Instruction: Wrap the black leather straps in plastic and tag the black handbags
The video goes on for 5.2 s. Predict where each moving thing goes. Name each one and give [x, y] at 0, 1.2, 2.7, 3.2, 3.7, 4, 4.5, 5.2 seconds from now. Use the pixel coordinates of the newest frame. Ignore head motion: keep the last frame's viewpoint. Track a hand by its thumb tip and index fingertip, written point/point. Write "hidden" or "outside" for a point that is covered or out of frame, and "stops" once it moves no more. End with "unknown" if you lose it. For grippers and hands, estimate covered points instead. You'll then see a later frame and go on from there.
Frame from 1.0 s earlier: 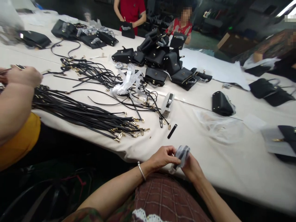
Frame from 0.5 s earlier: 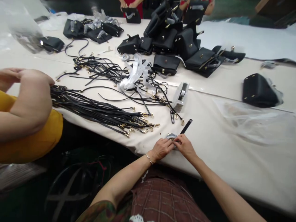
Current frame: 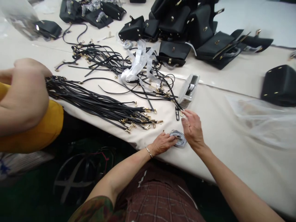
coiled black strap wrapped in plastic: [178, 139] [178, 132] [168, 129] [155, 125] [163, 128] [177, 137] [173, 140] [179, 137]
small paper band: hidden hidden [152, 85] [178, 94] [177, 133] [169, 135] [166, 141] [173, 138]
left hand: [173, 144]/[177, 142] [175, 141]/[177, 137] [170, 137]/[168, 135] [156, 128]/[157, 132] [158, 135]/[161, 134] [177, 147]/[174, 146] [175, 151]/[164, 136] [180, 148]/[171, 141]
right hand: [182, 122]/[181, 115] [177, 139]/[181, 142] [149, 87]/[152, 87] [173, 82]/[171, 93] [185, 137]/[191, 143] [179, 140]/[178, 143] [173, 147]/[169, 146] [179, 145]/[175, 145]

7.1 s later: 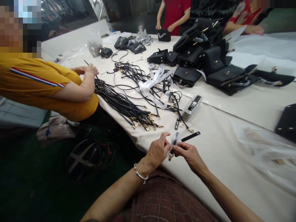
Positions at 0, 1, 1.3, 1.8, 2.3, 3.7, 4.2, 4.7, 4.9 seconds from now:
coiled black strap wrapped in plastic: [173, 143] [163, 134] [158, 126] [155, 122] [158, 121] [159, 119] [158, 120] [158, 118] [157, 116]
small paper band: [172, 147] [163, 135] [157, 128] [154, 122] [155, 120] [158, 120] [156, 119] [155, 117] [155, 117]
left hand: [169, 146]/[171, 135] [164, 136]/[162, 134] [157, 129]/[156, 128] [153, 123]/[153, 123] [155, 120]/[157, 121] [159, 122]/[158, 120] [157, 120]/[156, 120] [153, 118]/[154, 118] [155, 117]/[155, 116]
right hand: [173, 146]/[175, 152] [167, 132]/[169, 136] [190, 112]/[192, 115] [195, 114]/[195, 116] [187, 121]/[188, 123] [169, 121]/[173, 122] [186, 114]/[189, 114] [190, 112]/[193, 114] [186, 119]/[187, 120]

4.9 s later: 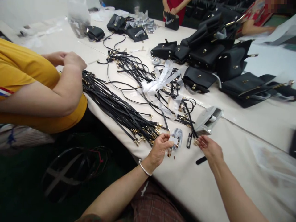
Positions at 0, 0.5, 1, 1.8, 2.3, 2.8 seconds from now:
coiled black strap wrapped in plastic: [176, 139] [180, 141] [179, 144] [183, 149] [166, 141] hidden
small paper band: [173, 141] [178, 144] [176, 146] hidden hidden hidden
left hand: [175, 143]/[171, 138] [180, 147]/[176, 142] [181, 149]/[175, 147] [185, 161]/[183, 155] [161, 144]/[168, 139] [161, 109]/[162, 110]
right hand: [202, 137]/[203, 137] [184, 151]/[187, 158] [180, 151]/[180, 157] [181, 153]/[178, 158] unknown

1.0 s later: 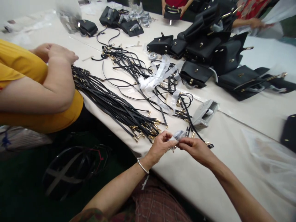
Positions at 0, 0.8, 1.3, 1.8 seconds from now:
coiled black strap wrapped in plastic: [177, 138] [181, 143] [164, 135] hidden
left hand: [178, 142]/[173, 140] [182, 154]/[181, 148] [160, 139]/[166, 134] [158, 104]/[159, 105]

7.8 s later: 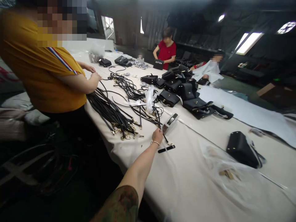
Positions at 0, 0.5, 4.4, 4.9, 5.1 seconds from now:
black leather strap with gold clasps: hidden hidden [123, 219] outside outside
translucent plastic wrapping strip: hidden [155, 178] [96, 192] [94, 204] [94, 214]
left hand: [164, 133]/[163, 132] [155, 180]/[149, 176] [97, 192]/[109, 197] [93, 212]/[107, 210] [90, 221]/[107, 219]

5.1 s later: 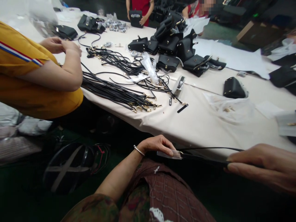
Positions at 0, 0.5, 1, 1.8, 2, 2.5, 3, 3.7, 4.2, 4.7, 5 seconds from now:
black leather strap with gold clasps: [203, 159] [198, 166] [190, 161] [194, 165] [191, 166] [188, 165] [193, 163] [273, 212] outside [253, 203] [253, 199]
translucent plastic wrapping strip: [169, 155] [176, 164] [184, 158] [180, 171] [182, 159] [185, 152] [190, 159] [260, 213] [274, 217] [245, 190] [248, 194]
left hand: [174, 157]/[176, 154] [183, 165]/[185, 162] [191, 168]/[191, 154] [196, 172]/[192, 165] [192, 169]/[188, 155] [183, 162]/[182, 161] [186, 160]/[187, 162] [282, 216]/[260, 214] outside/[273, 212] [238, 198]/[241, 201] [253, 210]/[254, 210]

